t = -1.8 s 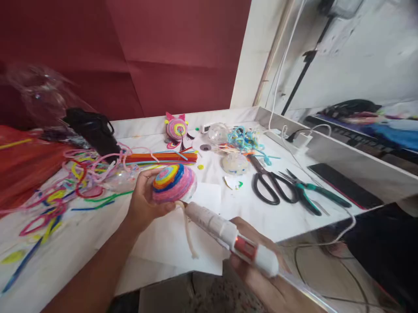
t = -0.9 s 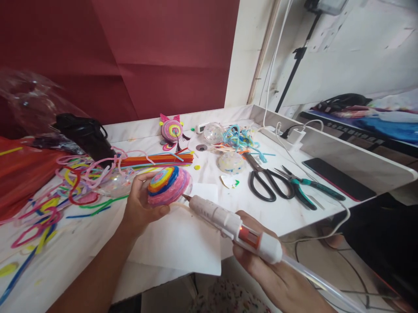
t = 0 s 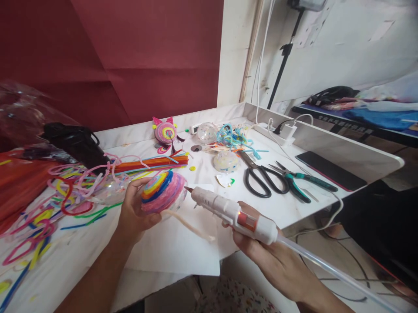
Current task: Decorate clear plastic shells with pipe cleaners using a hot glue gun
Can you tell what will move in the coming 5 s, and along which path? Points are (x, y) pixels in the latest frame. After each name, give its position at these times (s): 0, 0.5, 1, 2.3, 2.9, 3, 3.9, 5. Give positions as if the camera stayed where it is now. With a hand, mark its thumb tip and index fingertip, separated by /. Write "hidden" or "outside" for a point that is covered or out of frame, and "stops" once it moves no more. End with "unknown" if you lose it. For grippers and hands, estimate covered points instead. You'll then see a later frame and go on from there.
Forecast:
white hot glue gun: (232, 214) (234, 209) (233, 226) (235, 223) (235, 224) (235, 224) (236, 225) (249, 205)
pale peach pipe cleaner: (187, 225) (185, 236) (183, 229) (180, 230) (180, 229) (180, 229) (180, 232) (172, 238)
left hand: (164, 216)/(150, 182) (161, 220)/(152, 182) (162, 213)/(150, 181) (160, 213)/(150, 180) (159, 213)/(151, 180) (159, 214)/(151, 180) (160, 214)/(150, 181) (153, 212)/(152, 181)
right hand: (236, 230)/(232, 239) (237, 226)/(237, 237) (236, 242)/(242, 258) (238, 239)/(245, 255) (239, 240)/(243, 256) (239, 241)/(243, 255) (238, 241)/(246, 256) (244, 225)/(231, 210)

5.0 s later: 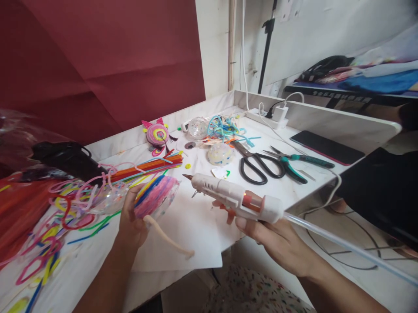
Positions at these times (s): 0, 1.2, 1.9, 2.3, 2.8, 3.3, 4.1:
white hot glue gun: (235, 198) (253, 162) (258, 166) stops
pale peach pipe cleaner: (167, 240) hidden (177, 214) (184, 205) (181, 200) (180, 199) (180, 206)
right hand: (235, 218)/(222, 205) (262, 171)/(260, 165) (184, 228)/(182, 223) (196, 201)/(194, 207) (189, 191)/(191, 196) (186, 188)/(188, 195) (186, 192)/(188, 192)

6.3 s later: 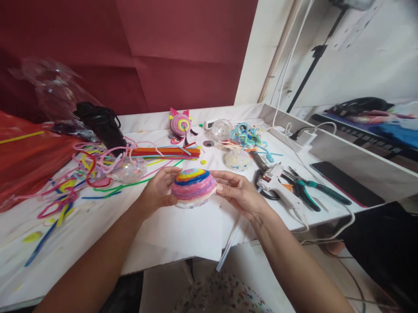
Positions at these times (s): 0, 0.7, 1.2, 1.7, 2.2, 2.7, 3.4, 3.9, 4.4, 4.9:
plastic dome shell wrapped in rainbow pipe cleaners: (194, 187) (184, 177) (180, 179) stops
left hand: (178, 199)/(181, 172) (183, 188)/(174, 173) (186, 190)/(173, 171) (186, 190)/(173, 171) (187, 191)/(172, 171) (187, 191)/(173, 171) (184, 190)/(172, 170) (181, 190)/(172, 169) (182, 193)/(174, 170) (186, 194)/(170, 166)
right hand: (214, 188)/(209, 175) (194, 186)/(202, 172) (186, 187)/(194, 172) (186, 189)/(194, 173) (188, 186)/(195, 173) (185, 187)/(196, 172) (186, 188)/(194, 171) (202, 180)/(197, 175) (203, 180)/(201, 191) (205, 179)/(199, 187)

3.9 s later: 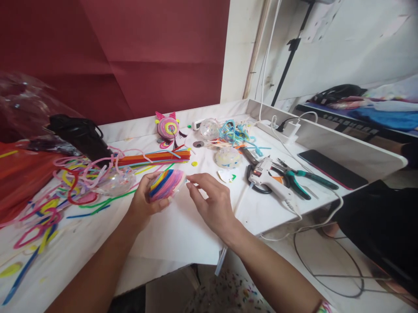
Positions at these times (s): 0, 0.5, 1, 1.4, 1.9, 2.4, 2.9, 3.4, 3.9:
plastic dome shell wrapped in rainbow pipe cleaners: (167, 185) (167, 188) (167, 188) (170, 191) (157, 182) (162, 186) (163, 186) (165, 191) (168, 193)
left hand: (171, 198)/(161, 176) (173, 200)/(163, 177) (176, 201)/(157, 174) (181, 203)/(159, 174) (165, 193)/(148, 170) (167, 200)/(156, 171) (170, 201)/(158, 171) (172, 204)/(159, 175) (174, 208)/(160, 174)
right hand: (191, 184)/(185, 181) (191, 184)/(191, 196) (194, 183)/(190, 192) (197, 190)/(194, 196) (189, 199)/(194, 196) (188, 176)/(190, 181) (192, 182)/(186, 188) (194, 184)/(192, 196) (197, 187)/(191, 194)

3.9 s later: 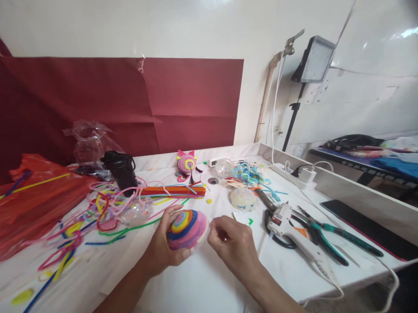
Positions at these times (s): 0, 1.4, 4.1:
plastic dome shell wrapped in rainbow pipe cleaners: (188, 230) (179, 217) (183, 217)
left hand: (193, 248)/(182, 208) (168, 206)/(179, 200) (189, 221)/(180, 201)
right hand: (217, 228)/(211, 234) outside (308, 249)/(293, 226)

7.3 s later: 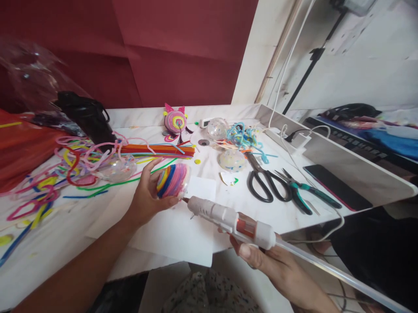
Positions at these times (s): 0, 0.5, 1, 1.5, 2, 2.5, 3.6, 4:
white hot glue gun: (230, 221) (227, 222) (230, 220) (233, 218) (304, 189) (275, 181) (266, 184) (266, 184)
left hand: (180, 197)/(162, 160) (178, 195)/(163, 160) (179, 195)/(163, 160) (178, 196)/(163, 160) (178, 185)/(162, 154) (179, 190)/(164, 158) (181, 199)/(163, 156) (176, 198)/(161, 154)
right hand: (239, 245)/(227, 234) (235, 246)/(226, 242) (237, 243)/(231, 243) (240, 244)/(225, 233) (297, 203)/(286, 194) (280, 196)/(278, 186) (183, 198)/(179, 171) (180, 199)/(170, 167)

